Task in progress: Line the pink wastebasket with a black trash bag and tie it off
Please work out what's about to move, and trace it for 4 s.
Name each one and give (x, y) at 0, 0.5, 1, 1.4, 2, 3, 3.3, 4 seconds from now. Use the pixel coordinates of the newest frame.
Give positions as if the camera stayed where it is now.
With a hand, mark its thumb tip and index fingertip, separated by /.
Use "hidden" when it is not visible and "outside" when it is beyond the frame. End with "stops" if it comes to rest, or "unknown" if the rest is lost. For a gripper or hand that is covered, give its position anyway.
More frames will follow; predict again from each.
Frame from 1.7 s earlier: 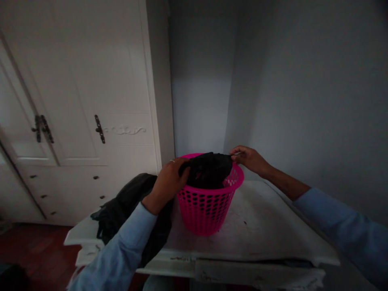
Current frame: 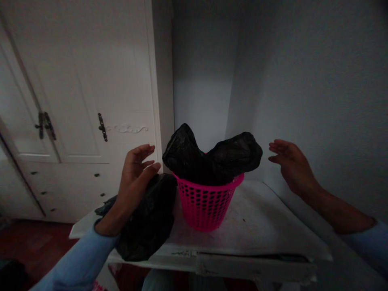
black trash bag: (208, 166) (209, 167) (209, 190) (205, 190) (204, 186) (207, 177) (209, 176) (207, 170)
left hand: (159, 164)/(149, 149) (178, 159)/(180, 144) (177, 204)/(181, 197) (189, 168)/(185, 168) (193, 156)/(189, 160) (183, 153)/(179, 158) (184, 160)/(179, 163) unknown
right hand: (269, 154)/(273, 143) (247, 172)/(235, 167) (257, 196)/(245, 193) (233, 159)/(232, 140) (222, 148)/(222, 151) (229, 151)/(229, 148) (229, 158)/(229, 156) (228, 165)/(227, 172)

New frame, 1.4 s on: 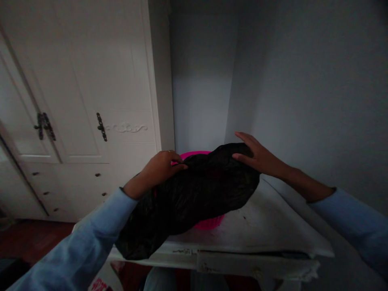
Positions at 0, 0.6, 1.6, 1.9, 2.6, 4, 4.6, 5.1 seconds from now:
black trash bag: (205, 188) (204, 184) (207, 175) (209, 174) (207, 167) (210, 166) (210, 180) (210, 180)
left hand: (188, 166)/(184, 166) (192, 153)/(188, 158) (182, 151)/(178, 156) (183, 159)/(179, 162) unknown
right hand: (233, 156)/(232, 136) (221, 145)/(222, 148) (229, 149)/(229, 145) (229, 155)/(229, 154) (228, 163)/(227, 170) (254, 173)/(256, 169) (246, 199)/(242, 199) (248, 182)/(245, 174)

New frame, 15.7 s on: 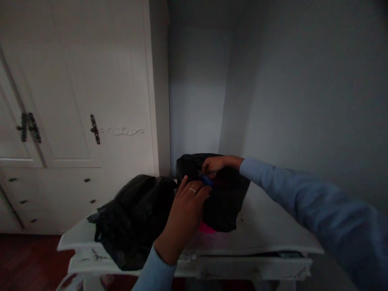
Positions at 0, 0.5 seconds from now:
left hand: (204, 196)/(212, 188) (196, 204)/(211, 200)

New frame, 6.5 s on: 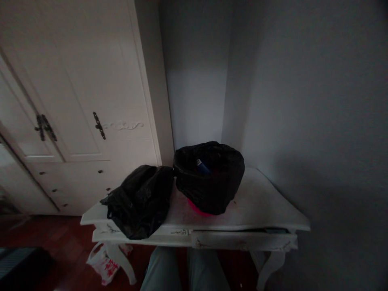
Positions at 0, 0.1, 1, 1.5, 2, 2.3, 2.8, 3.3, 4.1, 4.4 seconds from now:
black trash bag: (209, 176) (209, 176) (209, 176) (211, 178) (211, 162) (211, 159) (207, 154) (198, 156) (226, 154) (225, 155)

